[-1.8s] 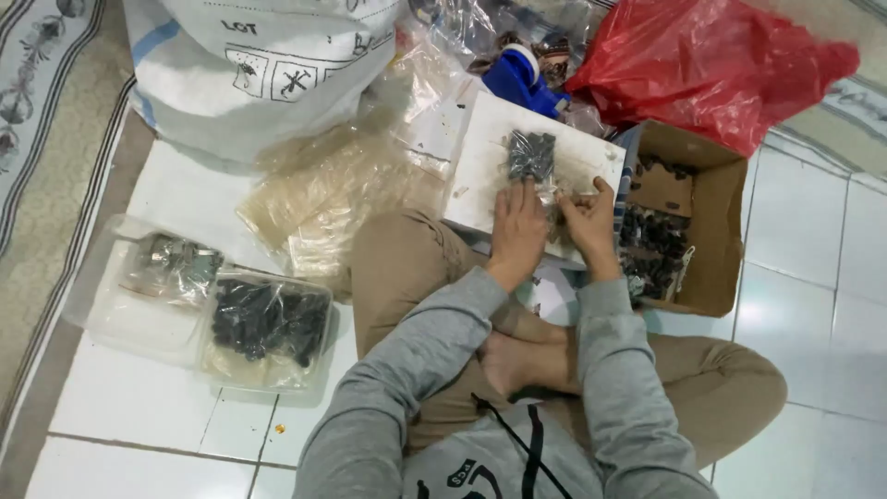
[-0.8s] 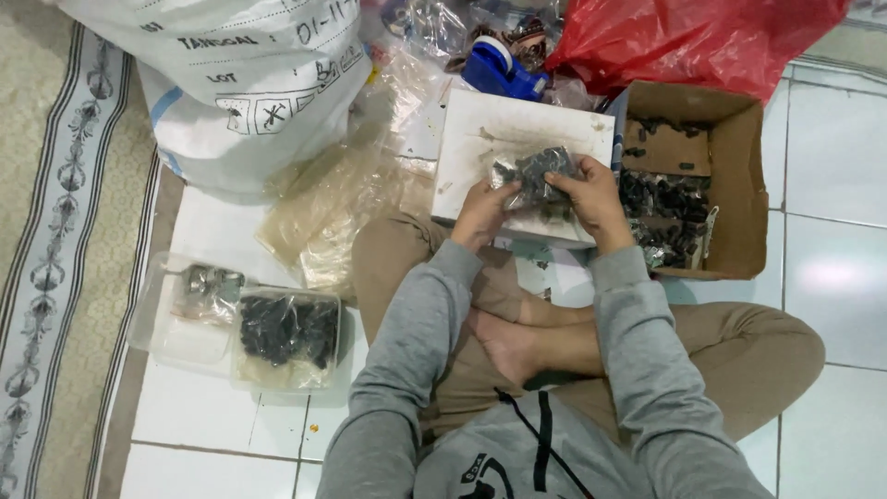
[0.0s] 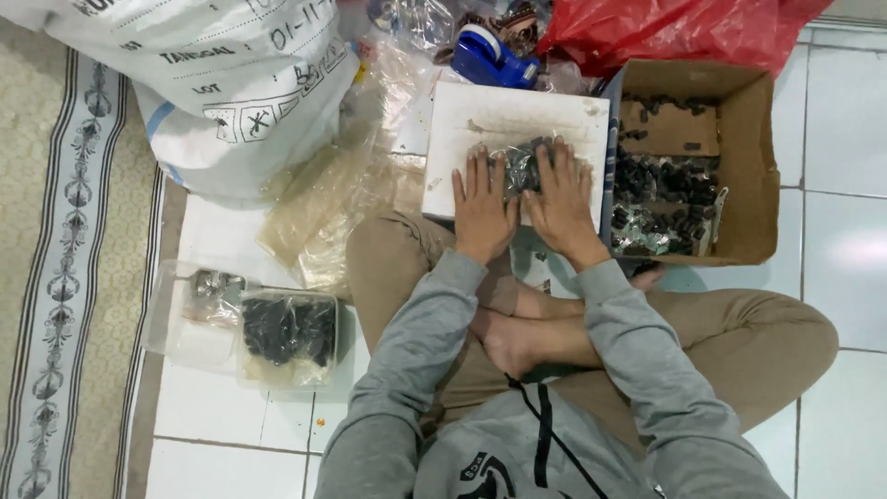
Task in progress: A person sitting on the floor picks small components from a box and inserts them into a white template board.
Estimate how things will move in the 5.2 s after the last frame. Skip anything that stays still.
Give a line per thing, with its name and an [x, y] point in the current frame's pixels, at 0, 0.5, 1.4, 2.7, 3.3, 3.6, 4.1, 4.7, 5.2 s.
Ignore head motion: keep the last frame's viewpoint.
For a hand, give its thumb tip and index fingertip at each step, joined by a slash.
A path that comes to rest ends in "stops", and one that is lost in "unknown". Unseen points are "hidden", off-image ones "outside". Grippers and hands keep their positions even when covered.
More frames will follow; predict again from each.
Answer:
clear plastic bag of black parts: [524, 166] [526, 162] [304, 286] [381, 326] stops
left hand: [515, 199]/[500, 155] [502, 173]/[489, 157] [310, 316]/[280, 297] [462, 284]/[448, 257] [531, 281]/[528, 264] [530, 263]/[520, 252] [528, 258]/[520, 247] [568, 261]/[577, 246] [628, 197]/[631, 188]
right hand: [527, 191]/[540, 146] [553, 157]/[564, 150] [333, 264]/[324, 247] [542, 232]/[527, 216] [627, 216]/[628, 203] [627, 218]/[629, 206] [637, 198]/[639, 184] [669, 221]/[672, 203] [650, 210]/[648, 202]

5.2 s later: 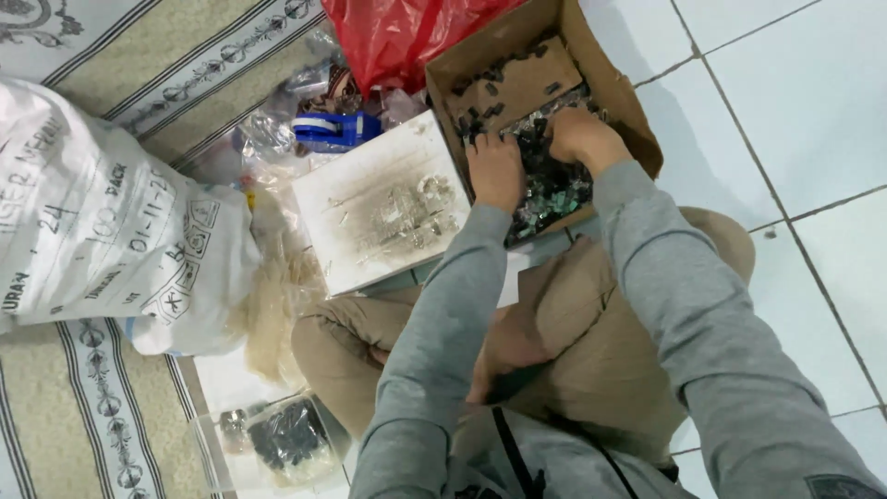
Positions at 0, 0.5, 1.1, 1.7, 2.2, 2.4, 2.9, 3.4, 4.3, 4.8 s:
small black clip component: hidden hidden hidden hidden hidden hidden [499, 145] [441, 216] [460, 210] [461, 211]
left hand: [507, 156]/[505, 145] [521, 160]/[521, 158] [526, 162]/[525, 156] [502, 152]/[497, 149] [506, 160]/[504, 155] [506, 158]/[503, 152] [497, 148]/[500, 138] [431, 230]/[433, 219] [442, 223]/[443, 212] [446, 226]/[445, 216]
right hand: [551, 145]/[552, 133] [544, 154]/[545, 148] [539, 169]/[546, 166] [551, 155]/[547, 148] [532, 137]/[533, 150] [541, 137]/[539, 149] [528, 122]/[532, 120] [460, 211]/[456, 205] [455, 216]/[450, 210] [456, 223]/[448, 218]

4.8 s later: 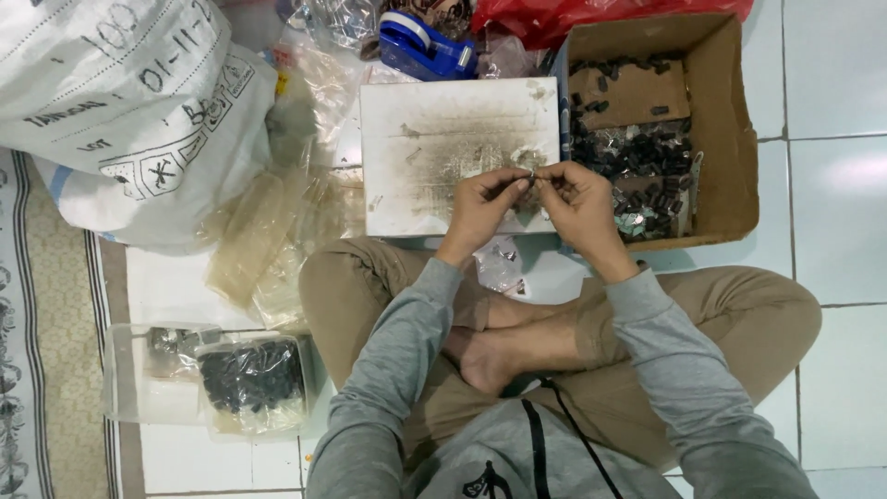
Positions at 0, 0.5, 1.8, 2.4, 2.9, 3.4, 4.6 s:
small black clip component: [532, 177] [528, 175] [536, 103] [531, 100] [535, 114] stops
left hand: [526, 185]/[527, 174] [519, 177]/[521, 167] [523, 143]/[514, 112] [529, 143]/[519, 104] [537, 156]/[538, 127] [613, 251]/[614, 231] [636, 183]/[634, 182]
right hand: [542, 184]/[535, 177] [537, 183]/[537, 170] [529, 112]/[532, 103] [529, 112]/[531, 95] [639, 146]/[655, 130] [639, 195]/[637, 176] [652, 175]/[648, 177]

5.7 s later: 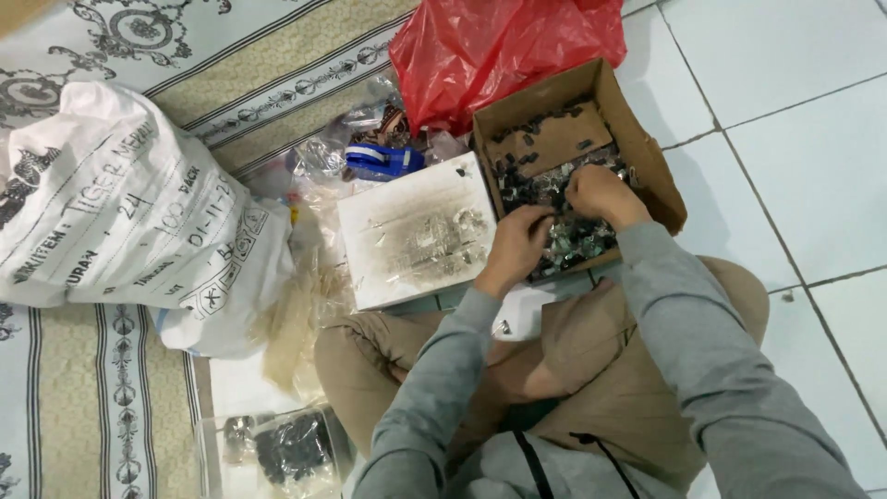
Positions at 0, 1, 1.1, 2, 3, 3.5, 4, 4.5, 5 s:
small black clip component: hidden [462, 226] [462, 228] [460, 225] [442, 177] [442, 177] [446, 184] stops
left hand: [545, 217]/[551, 210] [453, 232]/[453, 223] [454, 233]/[452, 224] [457, 231]/[455, 220] [466, 212]/[432, 181] [467, 214]/[434, 182] [457, 214]/[451, 227] [530, 236]/[527, 227] [531, 197]/[532, 202]
right hand: [574, 187]/[576, 197] [469, 224]/[467, 224] [468, 224]/[466, 225] [460, 230]/[460, 221] [443, 181]/[441, 176] [443, 183]/[439, 173] [570, 196]/[573, 179] [569, 211]/[575, 203] [562, 208]/[567, 202]

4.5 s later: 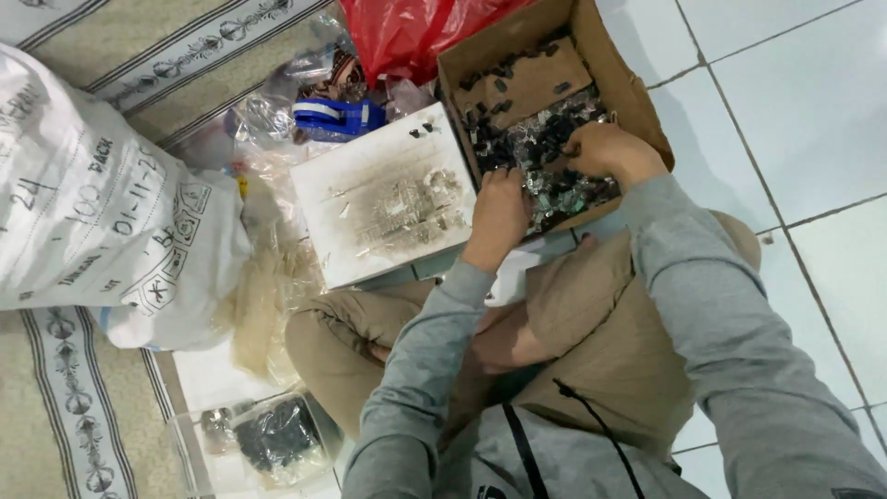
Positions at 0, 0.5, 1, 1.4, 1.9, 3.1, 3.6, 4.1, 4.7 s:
left hand: [523, 196]/[519, 186] [519, 147]/[521, 153] [509, 157]/[509, 158] [536, 141]/[531, 146] [540, 125]/[542, 135] [536, 162]/[538, 157] [541, 180]/[533, 157] [530, 170]/[521, 153] [529, 169]/[530, 165]
right hand: [565, 160]/[570, 148] [556, 157]/[561, 148] [556, 157]/[564, 148] [552, 151]/[554, 142] [552, 134]/[553, 129] [588, 133]/[575, 130] [591, 132]/[577, 129] [590, 132]/[575, 125] [582, 136]/[570, 129]

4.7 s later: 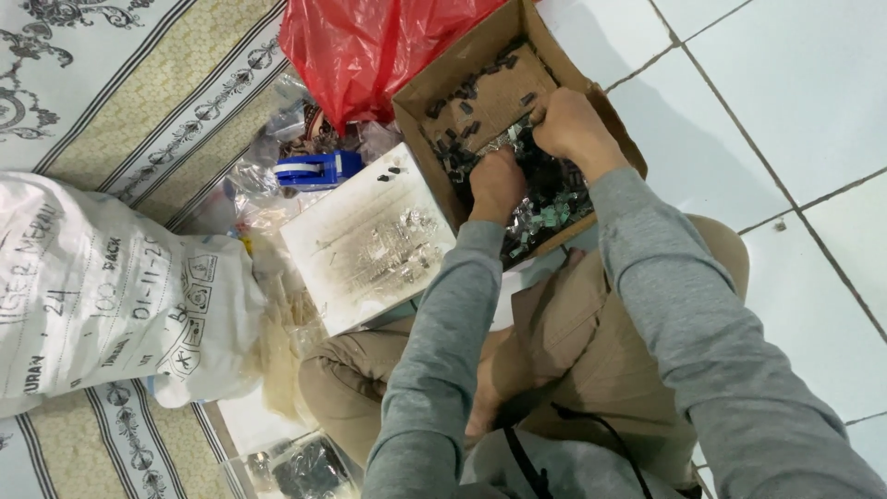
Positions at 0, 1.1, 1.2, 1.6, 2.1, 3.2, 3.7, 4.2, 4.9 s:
small black clip component: hidden hidden hidden [409, 246] [424, 238] stops
left hand: [507, 169]/[508, 163] [500, 163]/[509, 132] [492, 172]/[486, 129] [405, 252]/[406, 243] [424, 247]/[423, 233] [429, 241]/[427, 230] [431, 245]/[428, 236] [420, 239]/[420, 229] [426, 240]/[424, 231]
right hand: [548, 132]/[537, 125] [548, 127]/[538, 123] [539, 125]/[534, 117] [480, 177]/[474, 168] [444, 228]/[440, 219] [431, 237]/[429, 234] [434, 247]/[426, 248] [433, 236]/[431, 228] [432, 247]/[427, 240]

